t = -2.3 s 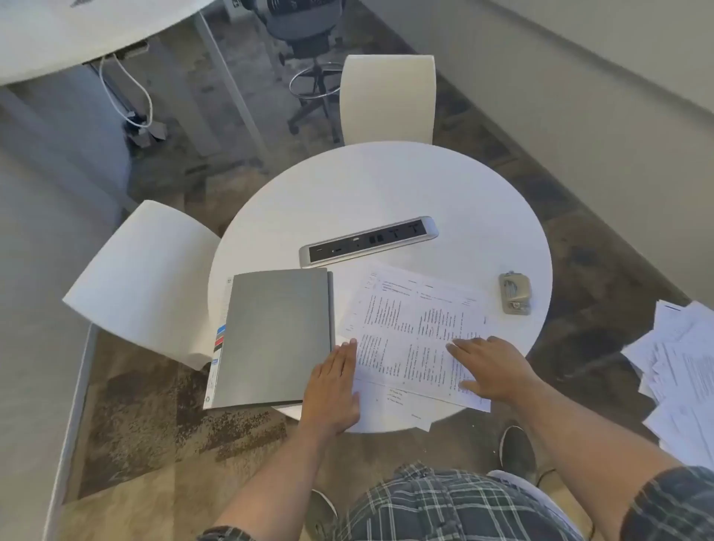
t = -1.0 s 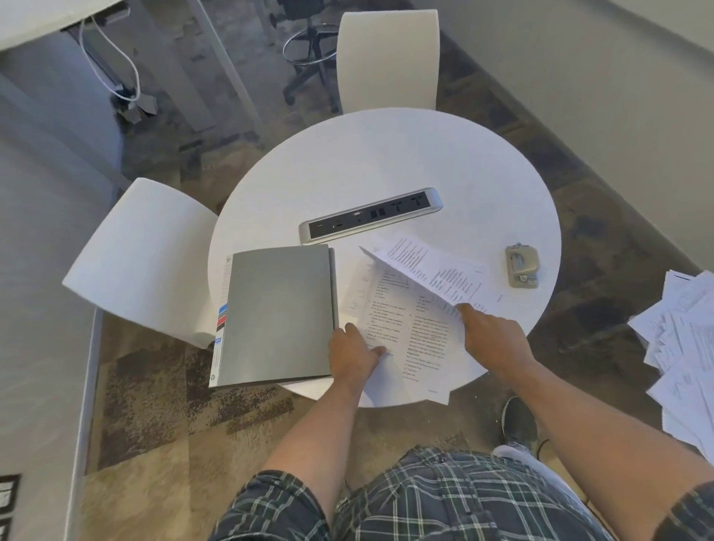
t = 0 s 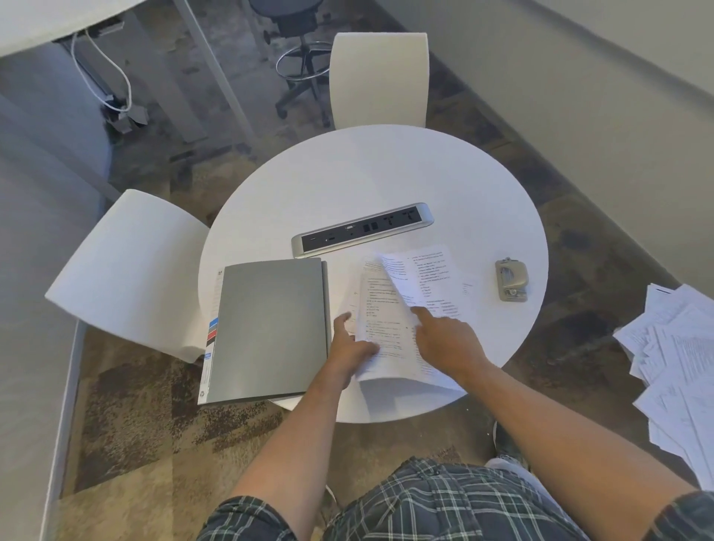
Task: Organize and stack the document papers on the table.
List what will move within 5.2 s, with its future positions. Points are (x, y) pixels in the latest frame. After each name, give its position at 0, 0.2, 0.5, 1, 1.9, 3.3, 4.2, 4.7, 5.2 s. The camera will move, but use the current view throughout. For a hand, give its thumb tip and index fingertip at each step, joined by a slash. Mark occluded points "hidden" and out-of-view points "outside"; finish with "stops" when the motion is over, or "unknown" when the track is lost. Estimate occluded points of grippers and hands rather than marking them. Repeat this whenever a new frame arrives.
stack of printed papers: (411, 312) (408, 315) (389, 318) (405, 327) (359, 343) (357, 335) (372, 325) (374, 331) (402, 316)
printed paper sheet: (464, 297) (464, 297) (464, 297) (451, 300) (433, 305) (398, 277) (369, 324) hidden hidden
left hand: (378, 351)/(356, 320) (370, 347)/(376, 325) (367, 340)/(370, 331) (369, 349)/(361, 318) (338, 356)/(333, 347) (339, 355)/(333, 345) (325, 310)/(357, 312) (349, 323)/(354, 312) (385, 294)/(385, 289)
right hand: (423, 323)/(417, 305) (393, 335)/(386, 312) (370, 336)/(369, 329) (441, 301)/(436, 294) (442, 360)/(444, 320) (450, 307)/(445, 291) (371, 361)/(346, 348) (368, 329)/(366, 310) (406, 285)/(399, 275)

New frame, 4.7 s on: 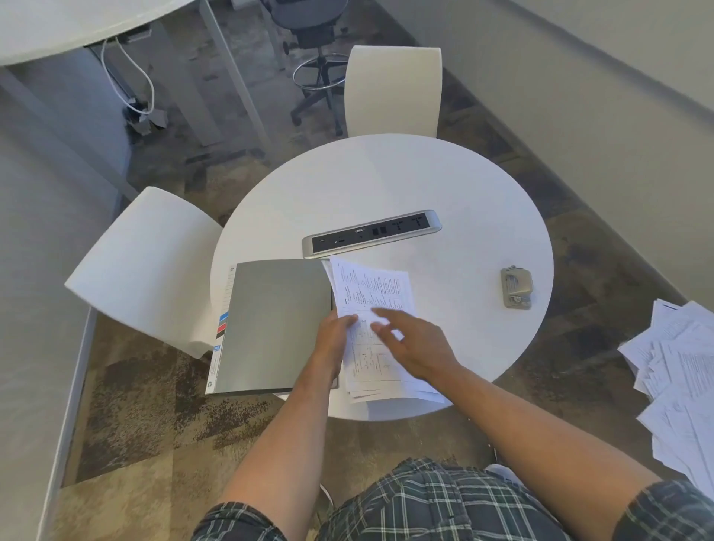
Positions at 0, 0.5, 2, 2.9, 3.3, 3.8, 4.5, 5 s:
stack of printed papers: (379, 329) (408, 316) (396, 285) (404, 264) (409, 295) (408, 278) (410, 301) (403, 328)
left hand: (355, 321)/(361, 311) (392, 293)/(392, 288) (380, 292)/(371, 291) (374, 271)/(355, 250) (386, 307)/(379, 289) (373, 278)/(370, 268) (360, 303)/(361, 301) (360, 326)/(357, 322)
right hand: (375, 325)/(373, 308) (412, 285)/(407, 276) (429, 287)/(455, 256) (437, 251)/(430, 245) (437, 288)/(437, 275) (431, 267)/(437, 255) (449, 283)/(452, 284) (451, 328)/(445, 318)

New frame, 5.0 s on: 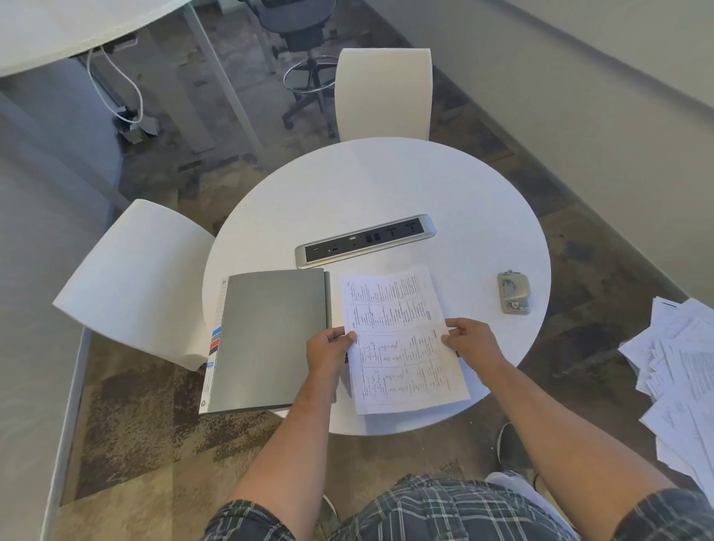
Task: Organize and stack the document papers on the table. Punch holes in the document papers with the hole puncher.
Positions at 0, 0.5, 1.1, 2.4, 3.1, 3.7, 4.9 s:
gray metal hole puncher: (513, 292) (513, 292) (512, 282) (457, 310) stops
left hand: (355, 338)/(352, 335) (360, 351)/(359, 341) (354, 354)/(354, 344) (357, 351)/(353, 351) (362, 348)/(357, 346) (361, 353)/(357, 349) (365, 353)/(361, 349)
right hand: (448, 338)/(441, 327) (442, 336)/(444, 328) (497, 302)/(505, 292) (472, 309)/(473, 313) stops

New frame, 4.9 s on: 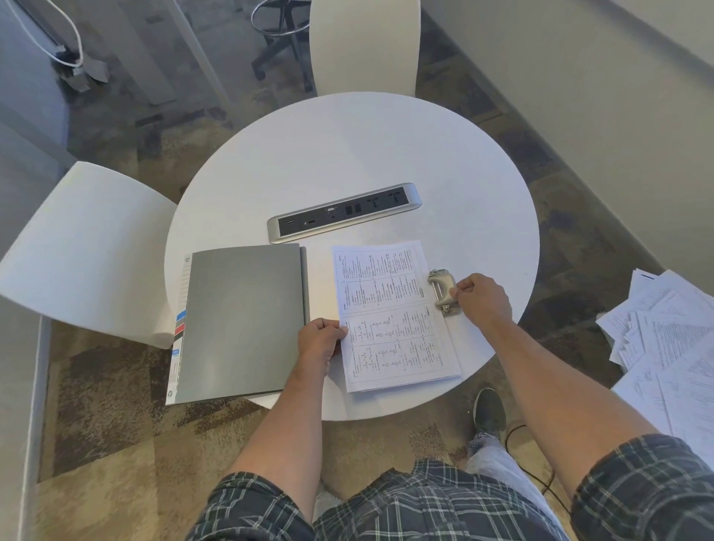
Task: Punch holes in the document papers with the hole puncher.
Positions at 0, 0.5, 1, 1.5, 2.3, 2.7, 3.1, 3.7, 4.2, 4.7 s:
stack of printed papers: (392, 315) (400, 310) (398, 311) (395, 307) (392, 302) (392, 299) (392, 301) (393, 303) (413, 295) (421, 298)
gray metal hole puncher: (444, 292) (442, 291) (441, 293) (442, 293) (441, 293) (440, 293) (441, 293) (485, 274) (494, 269) (494, 269)
left hand: (345, 336)/(340, 332) (354, 332)/(349, 329) (348, 329)/(343, 327) (350, 327)/(342, 323) (352, 329)/(341, 326) (350, 329)/(340, 327) (351, 329)/(341, 326) (350, 329)/(341, 326) (373, 320)/(366, 318) (357, 312)/(355, 319)
right hand: (455, 288)/(459, 289) (455, 289)/(459, 290) (449, 285)/(457, 297) (442, 284)/(462, 300) (440, 288)/(468, 297) (442, 289)/(469, 291) (440, 287)/(465, 295) (492, 266)/(502, 272) (427, 297)/(431, 269) (408, 315)/(417, 295)

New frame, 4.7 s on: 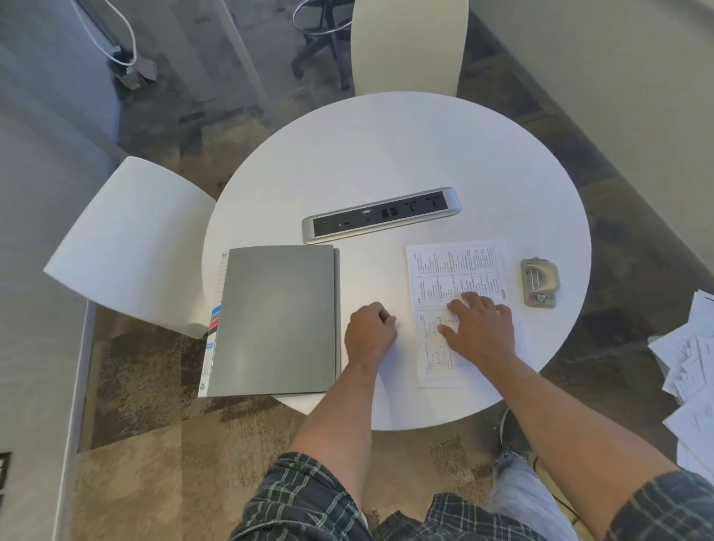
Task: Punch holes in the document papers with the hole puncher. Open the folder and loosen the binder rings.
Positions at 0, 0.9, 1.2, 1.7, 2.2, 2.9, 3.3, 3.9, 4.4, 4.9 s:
gray ring binder folder: (273, 320) (271, 320) (278, 319) (298, 317) (297, 329) (321, 338) (318, 337) stops
left hand: (390, 319)/(387, 326) (310, 391)/(325, 333) (333, 370)/(340, 321) (309, 353)/(316, 308) (194, 340)/(187, 317) (200, 403)/(180, 387) (303, 383)/(301, 334) (331, 381)/(333, 341) (335, 368)/(334, 349) (334, 368)/(329, 353)
right hand: (444, 325)/(453, 306) (346, 351)/(350, 344) (346, 343)/(354, 339) (386, 342)/(385, 340) (421, 348)/(419, 351) (474, 349)/(471, 359) (423, 324)/(408, 306) (364, 359)/(333, 336) (357, 348)/(336, 338) (358, 342)/(341, 338)

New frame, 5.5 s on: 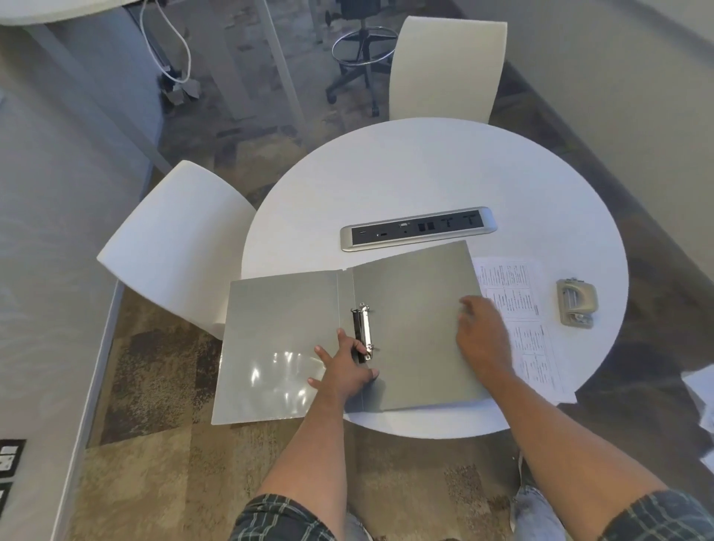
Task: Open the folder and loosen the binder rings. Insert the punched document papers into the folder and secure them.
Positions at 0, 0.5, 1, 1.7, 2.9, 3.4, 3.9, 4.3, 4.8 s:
stack of printed papers: (521, 321) (520, 316) (516, 319) (511, 211) (379, 308) (408, 335) (407, 333) (411, 333) (420, 332)
gray ring binder folder: (355, 338) (356, 337) (356, 336) (354, 337) (339, 335) stops
left hand: (376, 375)/(369, 358) (377, 376)/(368, 358) (377, 374)/(368, 355) (387, 341)/(367, 344) (405, 282)/(413, 301) (368, 315)/(363, 312) (364, 304)/(358, 309) (365, 309)/(361, 310) (374, 308)/(367, 309)
right hand: (465, 318)/(461, 303) (505, 343)/(559, 354) (526, 337)/(539, 336) (567, 238)/(564, 232) (404, 293)/(385, 291) (434, 336)/(430, 323) (430, 334)/(434, 331) (437, 337)/(440, 331) (449, 337)/(450, 329)

